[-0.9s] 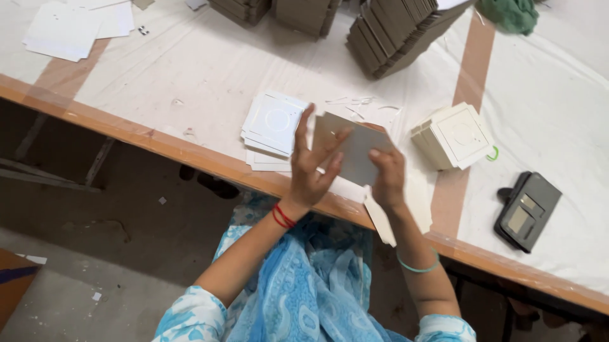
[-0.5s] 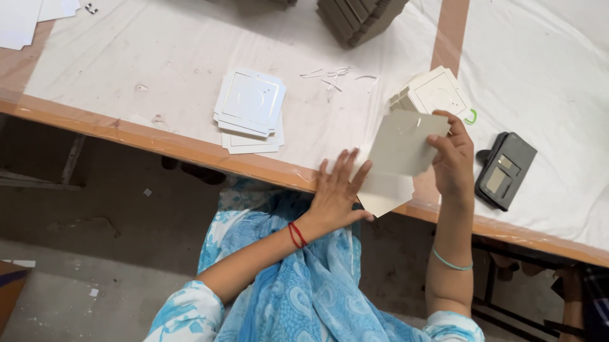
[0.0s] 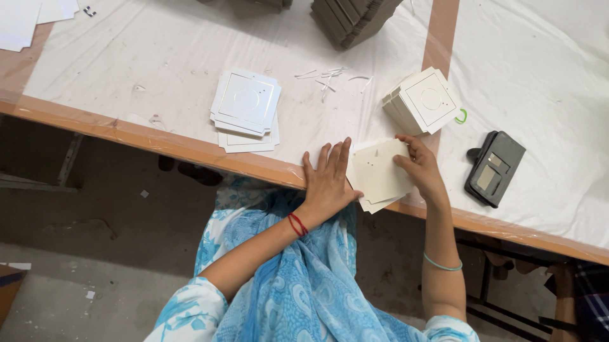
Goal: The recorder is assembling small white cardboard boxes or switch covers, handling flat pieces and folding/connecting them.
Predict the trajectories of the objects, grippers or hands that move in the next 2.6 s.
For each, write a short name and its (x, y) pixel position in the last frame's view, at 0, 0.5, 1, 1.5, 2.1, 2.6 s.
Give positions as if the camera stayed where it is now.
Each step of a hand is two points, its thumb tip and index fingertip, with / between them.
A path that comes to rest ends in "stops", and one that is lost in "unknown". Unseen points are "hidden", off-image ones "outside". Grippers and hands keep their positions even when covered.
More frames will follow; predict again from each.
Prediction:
left hand: (361, 198)/(346, 139) (365, 185)/(349, 135) (367, 178)/(349, 140) (215, 312)/(250, 322) (343, 224)/(365, 203) (336, 184)/(348, 168)
right hand: (395, 159)/(396, 138) (387, 159)/(397, 139) (391, 157)/(396, 148) (397, 156)/(399, 150) stops

